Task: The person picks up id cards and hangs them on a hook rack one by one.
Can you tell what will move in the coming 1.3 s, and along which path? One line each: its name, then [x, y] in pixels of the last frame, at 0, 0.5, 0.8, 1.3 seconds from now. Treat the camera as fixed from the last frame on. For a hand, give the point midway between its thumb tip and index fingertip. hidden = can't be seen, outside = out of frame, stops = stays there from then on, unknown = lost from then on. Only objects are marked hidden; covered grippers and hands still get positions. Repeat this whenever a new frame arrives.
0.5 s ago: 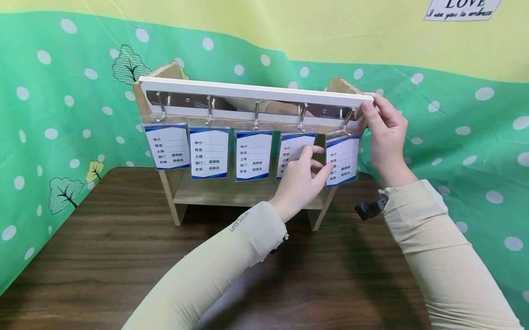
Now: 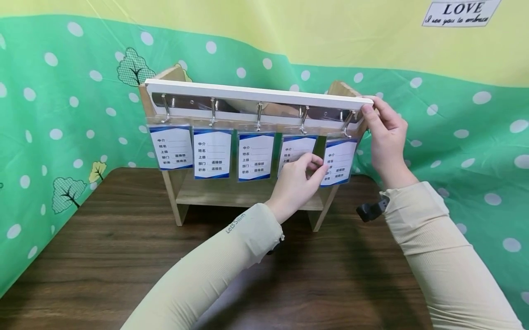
left hand: [334, 167] [327, 171] [326, 171] [311, 168]

